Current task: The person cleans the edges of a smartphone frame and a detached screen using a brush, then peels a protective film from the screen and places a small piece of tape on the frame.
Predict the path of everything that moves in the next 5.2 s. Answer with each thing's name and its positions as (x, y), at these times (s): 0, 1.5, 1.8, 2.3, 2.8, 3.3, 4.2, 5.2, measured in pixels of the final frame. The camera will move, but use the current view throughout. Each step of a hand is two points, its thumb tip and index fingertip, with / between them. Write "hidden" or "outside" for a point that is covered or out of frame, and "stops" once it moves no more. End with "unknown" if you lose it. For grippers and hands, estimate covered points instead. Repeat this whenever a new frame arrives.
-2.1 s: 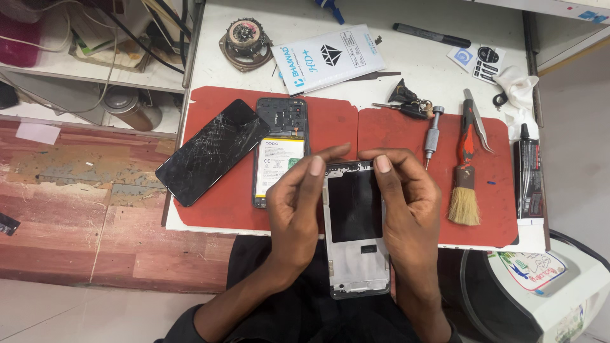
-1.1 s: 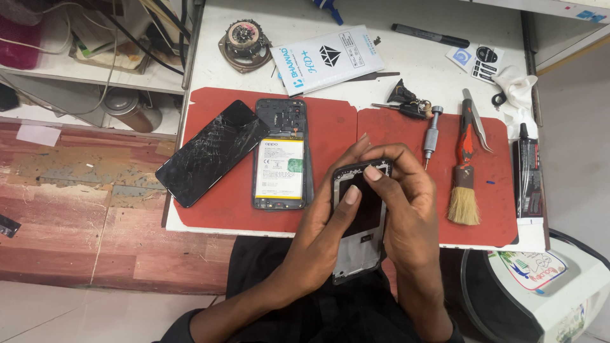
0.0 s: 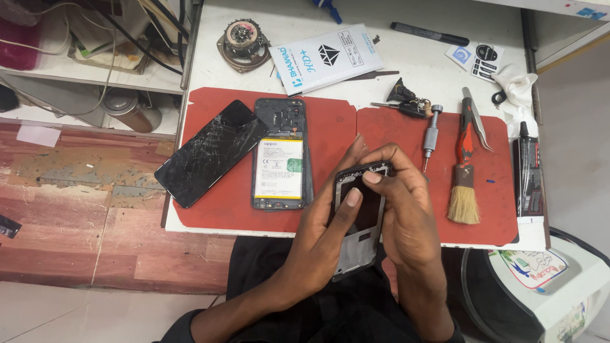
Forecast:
black and silver smartphone frame: (360, 223) (356, 221) (351, 220) (347, 222) (345, 221) (349, 222) (346, 222) (344, 224)
left hand: (352, 192)/(357, 150) (349, 187)/(358, 152) (347, 179)/(354, 156) (342, 174)/(347, 157) (340, 176)/(344, 160) stops
right hand: (372, 174)/(366, 169) (366, 173)/(363, 164) (362, 173)/(357, 162) (356, 174)/(351, 165) (355, 175)/(348, 169) (354, 174)/(347, 173) (354, 175)/(344, 172) (353, 174)/(342, 167)

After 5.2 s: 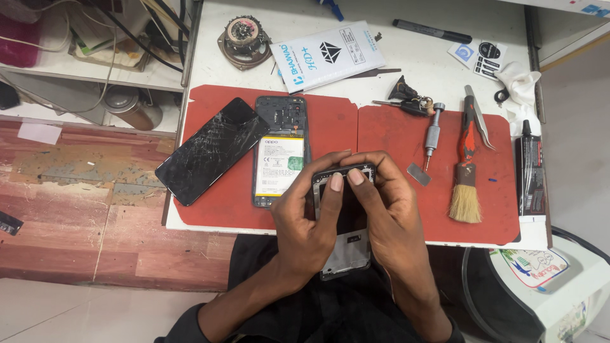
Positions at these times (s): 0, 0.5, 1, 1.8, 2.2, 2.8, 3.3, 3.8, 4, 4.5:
left hand: (339, 179)/(343, 158) (339, 178)/(341, 160) (339, 180)/(342, 161) (341, 170)/(349, 148) (342, 168)/(351, 150) (344, 167)/(349, 151) (341, 169)/(347, 151) stops
right hand: (354, 173)/(344, 166) (354, 175)/(343, 168) (353, 174)/(345, 170) (360, 177)/(351, 155) (359, 173)/(347, 158) (357, 173)/(343, 160) stops

